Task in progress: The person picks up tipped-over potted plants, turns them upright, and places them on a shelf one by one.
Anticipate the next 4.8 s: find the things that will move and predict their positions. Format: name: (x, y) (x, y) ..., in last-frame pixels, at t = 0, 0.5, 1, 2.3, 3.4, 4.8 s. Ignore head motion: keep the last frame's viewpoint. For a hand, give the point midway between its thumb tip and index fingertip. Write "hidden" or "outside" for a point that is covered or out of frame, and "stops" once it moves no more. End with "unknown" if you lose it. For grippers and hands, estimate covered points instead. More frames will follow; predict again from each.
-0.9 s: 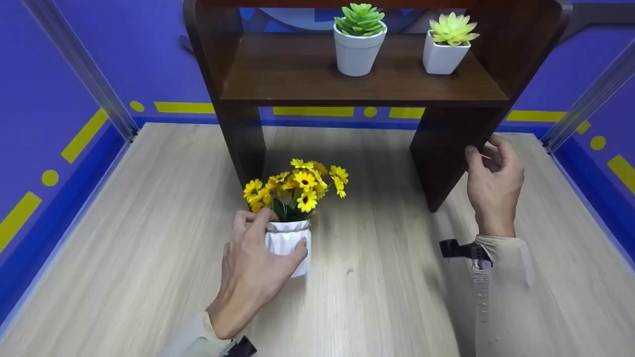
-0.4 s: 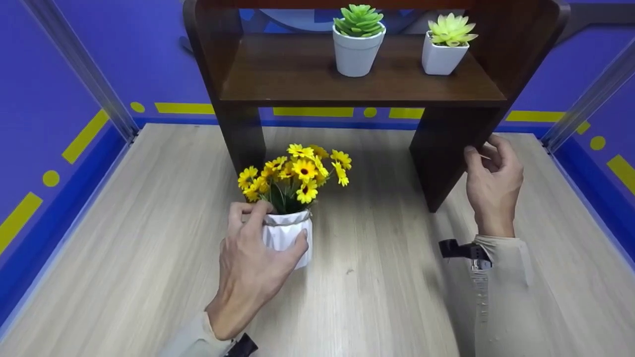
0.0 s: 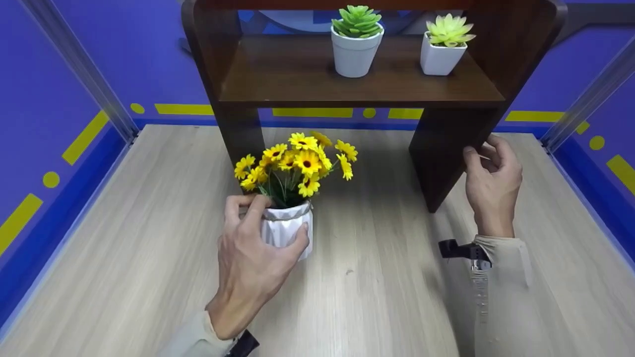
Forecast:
yellow flowers in white pot: (288, 204) (283, 189) (281, 176) (276, 108) (268, 38) (280, 17)
left hand: (295, 220) (294, 206) (292, 193) (290, 129) (287, 56) (294, 27)

